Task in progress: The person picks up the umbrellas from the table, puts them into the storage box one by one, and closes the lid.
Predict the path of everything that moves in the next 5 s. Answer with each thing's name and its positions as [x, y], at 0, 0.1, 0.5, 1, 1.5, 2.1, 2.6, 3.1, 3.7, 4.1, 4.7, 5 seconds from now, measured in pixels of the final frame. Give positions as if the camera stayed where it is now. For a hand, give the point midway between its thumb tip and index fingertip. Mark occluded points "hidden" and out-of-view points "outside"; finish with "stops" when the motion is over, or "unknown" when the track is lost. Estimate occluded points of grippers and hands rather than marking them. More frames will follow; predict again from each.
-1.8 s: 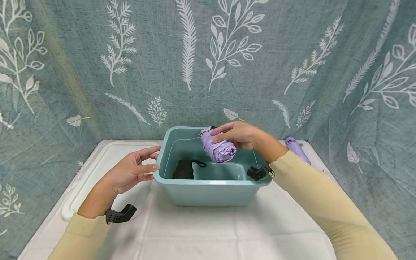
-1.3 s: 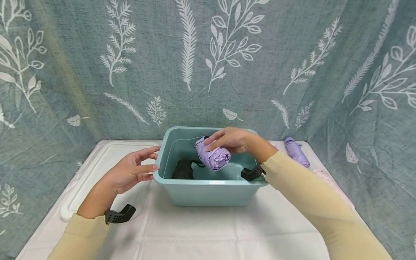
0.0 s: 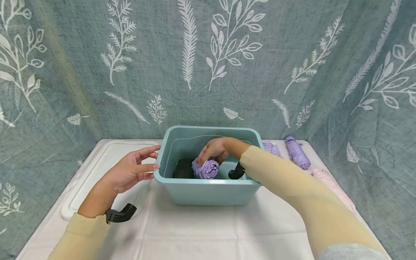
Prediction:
right hand: [191, 164] [191, 165] [194, 168] [195, 168] [193, 170] [191, 169] [190, 169] [191, 157] [207, 144] [223, 143] [259, 148] [276, 155]

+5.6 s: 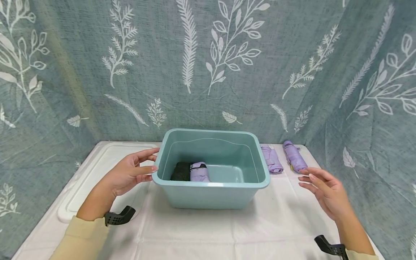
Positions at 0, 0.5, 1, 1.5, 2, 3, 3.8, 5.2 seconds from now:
right hand: [296, 172] [307, 180] [310, 182] [316, 181] [312, 182] [308, 188] [306, 189] [303, 188]

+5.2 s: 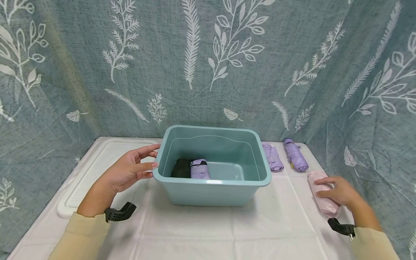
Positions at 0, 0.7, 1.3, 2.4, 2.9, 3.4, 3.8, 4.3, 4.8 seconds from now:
pink folded umbrella: [324, 194] [316, 191] [308, 187] [298, 178] [292, 168] [287, 162] [278, 158] [269, 153] [259, 150]
right hand: [304, 187] [299, 183] [293, 178] [283, 170] [279, 162] [274, 157] [265, 152] [256, 147] [247, 142]

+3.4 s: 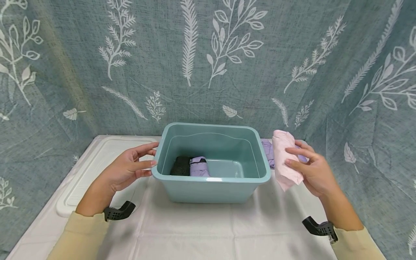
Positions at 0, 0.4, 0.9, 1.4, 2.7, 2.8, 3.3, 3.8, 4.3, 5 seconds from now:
pink folded umbrella: [287, 159] [277, 155] [268, 150] [258, 148] [236, 144] [235, 145] [226, 149] [222, 154] [219, 159] [218, 163]
right hand: [274, 154] [264, 149] [255, 144] [245, 140] [222, 134] [220, 134] [210, 140] [204, 147] [201, 153] [199, 158]

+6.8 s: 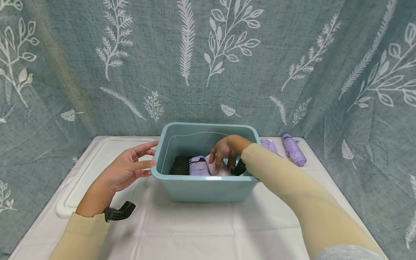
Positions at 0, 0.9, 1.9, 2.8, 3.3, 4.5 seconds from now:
right hand: [205, 166] [202, 163] [201, 160] [199, 161] [203, 152] [257, 137]

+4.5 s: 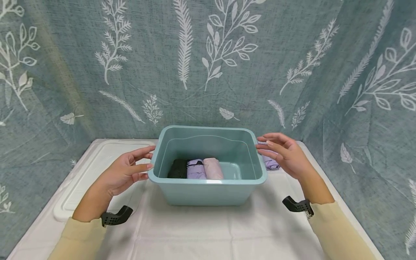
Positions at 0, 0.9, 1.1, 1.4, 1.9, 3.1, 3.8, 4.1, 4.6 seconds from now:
right hand: [255, 140] [280, 149] [281, 147] [282, 145] [279, 147] [277, 152] stops

